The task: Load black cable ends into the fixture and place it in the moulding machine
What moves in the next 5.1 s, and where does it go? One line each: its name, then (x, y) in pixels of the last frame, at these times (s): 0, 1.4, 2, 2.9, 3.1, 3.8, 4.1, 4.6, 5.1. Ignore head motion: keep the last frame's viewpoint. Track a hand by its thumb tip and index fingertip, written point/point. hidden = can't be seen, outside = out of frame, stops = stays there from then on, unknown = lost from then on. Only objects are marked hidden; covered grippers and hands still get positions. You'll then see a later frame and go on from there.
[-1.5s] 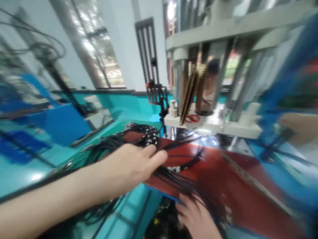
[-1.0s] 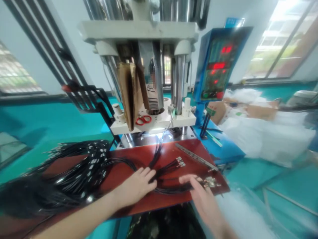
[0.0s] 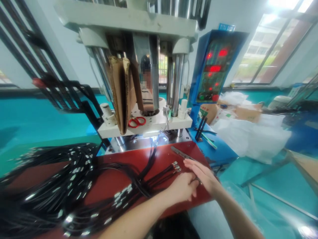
long metal fixture bar: (184, 155) (188, 159) (190, 159) (192, 160) (190, 158) (191, 159) (190, 160) (190, 161) (186, 159)
bunch of black cables with metal ends: (155, 195) (166, 196) (161, 188) (172, 197) (172, 196) (174, 192) (176, 191) (174, 186) (173, 190)
left hand: (197, 180)/(198, 187) (190, 173)/(187, 172) (192, 180)/(190, 182) (193, 177)/(190, 176) (193, 176)/(189, 176) (190, 164)/(187, 167) (191, 170)/(187, 171) (181, 156)/(179, 161) (187, 166)/(183, 168)
right hand: (193, 164)/(186, 160) (207, 175)/(201, 172) (197, 168)/(193, 177) (198, 169)/(192, 166) (197, 170)/(191, 166) (198, 169)/(194, 163) (195, 169)/(192, 164) stops

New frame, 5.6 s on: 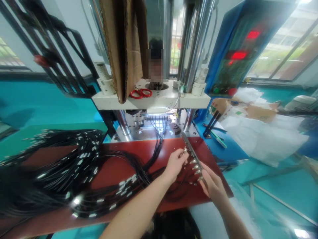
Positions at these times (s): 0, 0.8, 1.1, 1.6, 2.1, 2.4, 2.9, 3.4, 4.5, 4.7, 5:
left hand: (190, 154)/(187, 159) (188, 151)/(187, 155) (189, 153)/(184, 157) (190, 157)/(185, 158) (188, 155)/(185, 159) (181, 145)/(185, 147) (190, 152)/(185, 159) (171, 141)/(175, 148) (181, 151)/(181, 156) stops

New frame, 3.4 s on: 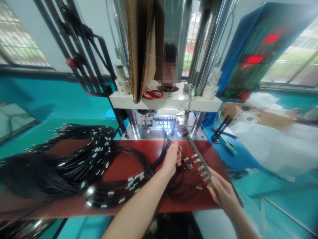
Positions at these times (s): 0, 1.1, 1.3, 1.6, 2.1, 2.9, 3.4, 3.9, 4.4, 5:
long metal fixture bar: (201, 162) (199, 162) (198, 162) (197, 162) (200, 164) hidden hidden hidden (217, 185) (217, 185)
long metal fixture bar: (166, 118) (166, 118) (166, 118) (166, 118) (166, 118) hidden hidden hidden (189, 129) (234, 157)
bunch of black cables with metal ends: (181, 186) (181, 187) (181, 186) (180, 186) (177, 181) hidden hidden hidden hidden (195, 210)
bunch of black cables with moulded plugs: (164, 150) (164, 150) (164, 150) (164, 150) (164, 150) (167, 143) (167, 142) (177, 142) (195, 160) (184, 159)
left hand: (180, 143)/(183, 151) (188, 154)/(188, 159) (189, 151)/(187, 159) (189, 151)/(186, 158) (182, 145)/(182, 141) (170, 133)/(171, 135) (170, 133)/(171, 133) (173, 127)/(179, 133) (202, 145)/(208, 150) (201, 154)/(205, 158)
right hand: (211, 176)/(205, 168) (210, 176)/(206, 168) (210, 175)/(205, 168) (208, 177)/(202, 168) (210, 177)/(212, 179) unknown

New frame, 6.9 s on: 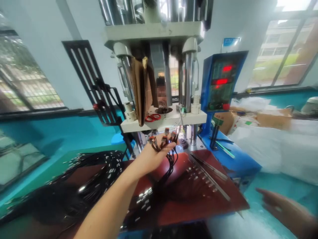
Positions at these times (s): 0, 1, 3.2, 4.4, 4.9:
long metal fixture bar: (211, 181) (211, 181) (206, 172) hidden hidden
bunch of black cables with metal ends: (179, 189) (179, 189) (177, 190) (168, 148) (169, 144)
bunch of black cables with moulded plugs: (169, 153) (145, 142) (107, 188) hidden hidden
left hand: (174, 142)/(177, 144) (136, 127)/(139, 129) (158, 203)/(160, 179) (157, 154)/(158, 154) (161, 148)/(160, 149)
right hand: (250, 199)/(246, 190) (172, 164)/(169, 167) (218, 188)/(212, 177) unknown

